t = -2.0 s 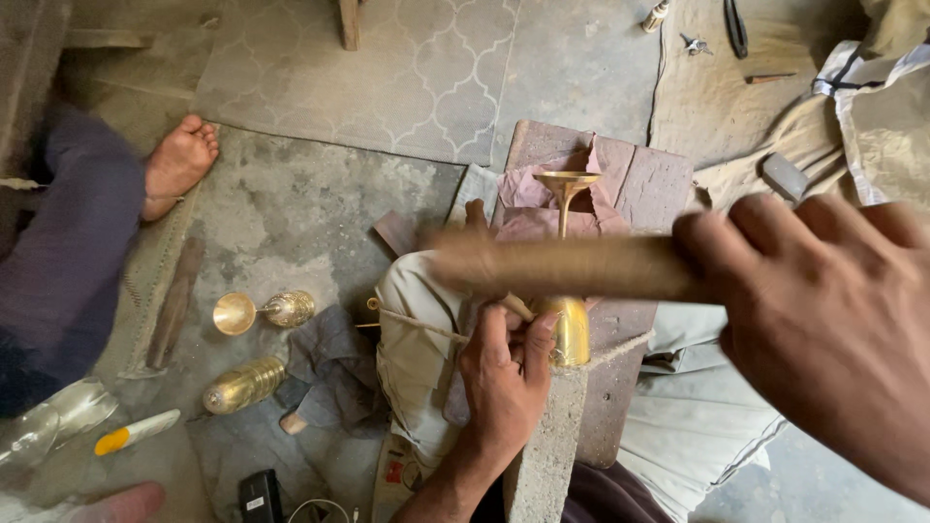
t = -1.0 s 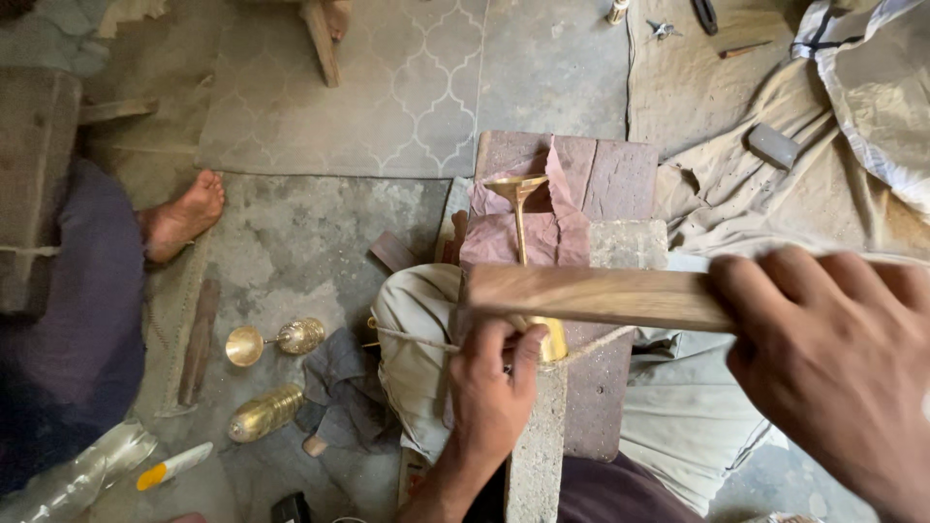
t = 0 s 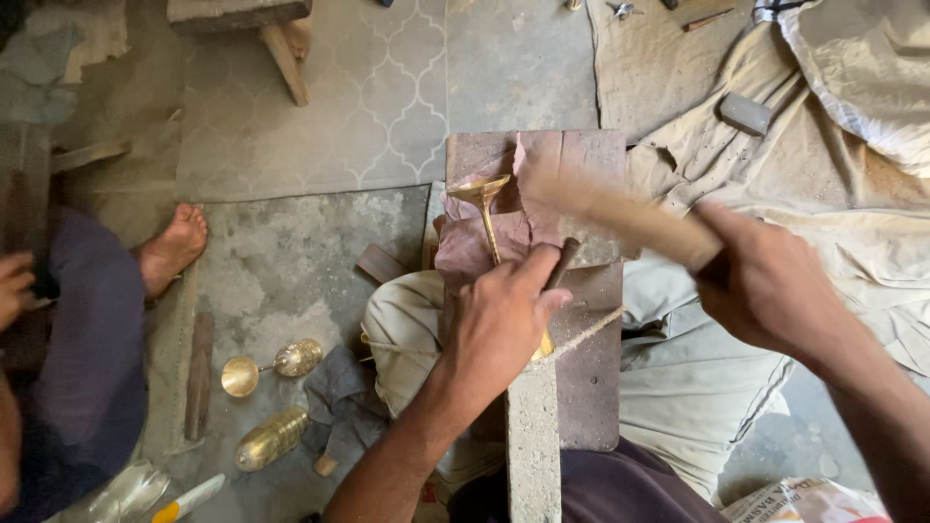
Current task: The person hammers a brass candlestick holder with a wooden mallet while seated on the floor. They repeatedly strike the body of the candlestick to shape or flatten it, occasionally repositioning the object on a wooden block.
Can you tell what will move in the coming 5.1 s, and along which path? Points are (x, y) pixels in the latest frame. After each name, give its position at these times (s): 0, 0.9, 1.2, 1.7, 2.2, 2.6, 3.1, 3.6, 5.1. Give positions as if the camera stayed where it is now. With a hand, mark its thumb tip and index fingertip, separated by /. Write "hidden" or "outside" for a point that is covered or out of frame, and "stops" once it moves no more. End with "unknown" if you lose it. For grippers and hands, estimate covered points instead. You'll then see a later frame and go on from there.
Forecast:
wooden mallet stick: (639, 225) (655, 256) (708, 224) (718, 232) (721, 268) (788, 212) (712, 256) (788, 243) (745, 271)
small metal chisel: (559, 269) (575, 271) (570, 270) (579, 274) (595, 270) (584, 271) (597, 283) (591, 285) (600, 298)
long-stemmed brass goblet: (498, 261) (494, 251) (494, 250) (491, 250) (473, 261) (460, 270) (471, 272) (468, 274) (492, 268)
left hand: (566, 297)/(549, 268) (573, 303)/(566, 267) (574, 299)/(564, 268) (578, 304)/(569, 272) (559, 275)/(580, 261) (558, 280)/(578, 260) (566, 289)/(589, 267) (570, 296)/(582, 273) (565, 310)/(592, 290)
right hand: (707, 264)/(704, 234) (696, 301)/(707, 278) (686, 303)/(697, 289) (705, 305)/(715, 284) (709, 308)/(725, 287) (723, 307)/(735, 288) (721, 301)/(740, 280) (742, 306)/(759, 299) (768, 314)/(795, 282)

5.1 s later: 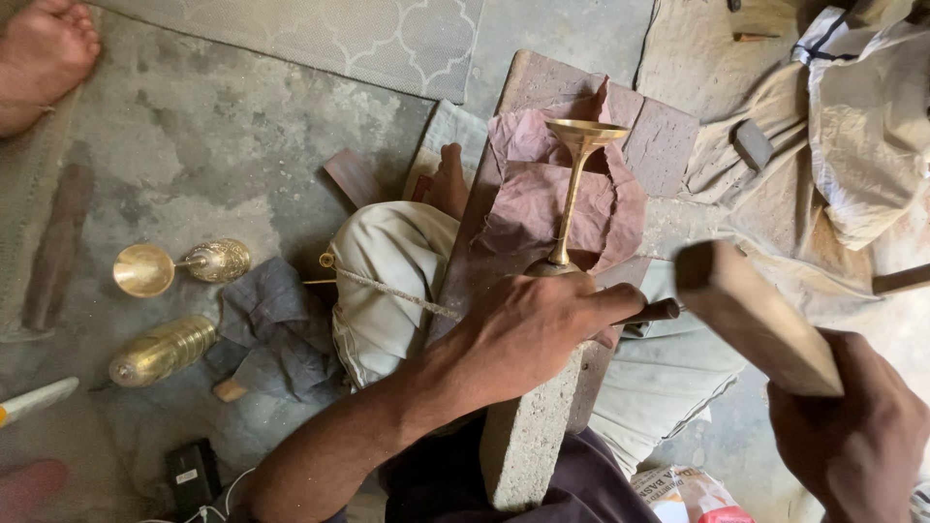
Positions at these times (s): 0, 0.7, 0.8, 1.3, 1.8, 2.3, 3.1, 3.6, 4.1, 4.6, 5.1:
wooden mallet stick: (763, 323) (668, 430) (659, 435) (647, 434) (647, 434) hidden hidden (871, 230) (681, 245) (653, 254) (654, 237)
small metal chisel: (642, 314) (382, 299) (378, 304) (415, 301) (438, 294) (476, 280) (578, 268) (587, 264) (562, 273) (550, 283) (541, 278)
long-stemmed brass goblet: (561, 250) (554, 272) (554, 272) (554, 272) (554, 272) (559, 287) stops
left hand: (596, 312)/(637, 302) (409, 304)/(392, 288) (405, 311)/(389, 292) (435, 307)/(423, 293) (460, 303)/(447, 284) (499, 293)/(488, 275) (597, 290)/(584, 260) (601, 298)/(582, 259) (580, 292)/(565, 265) (573, 294)/(546, 282) (566, 301)/(539, 288)
right hand: (768, 368)/(804, 348) (648, 463)/(668, 411) (643, 458)/(666, 413) (630, 453)/(653, 420) (622, 446)/(646, 423) (564, 325)/(617, 289) (609, 402)/(623, 375) (777, 321)/(856, 270) (806, 287)/(787, 222) (806, 290)/(783, 229) (769, 314)/(783, 224)

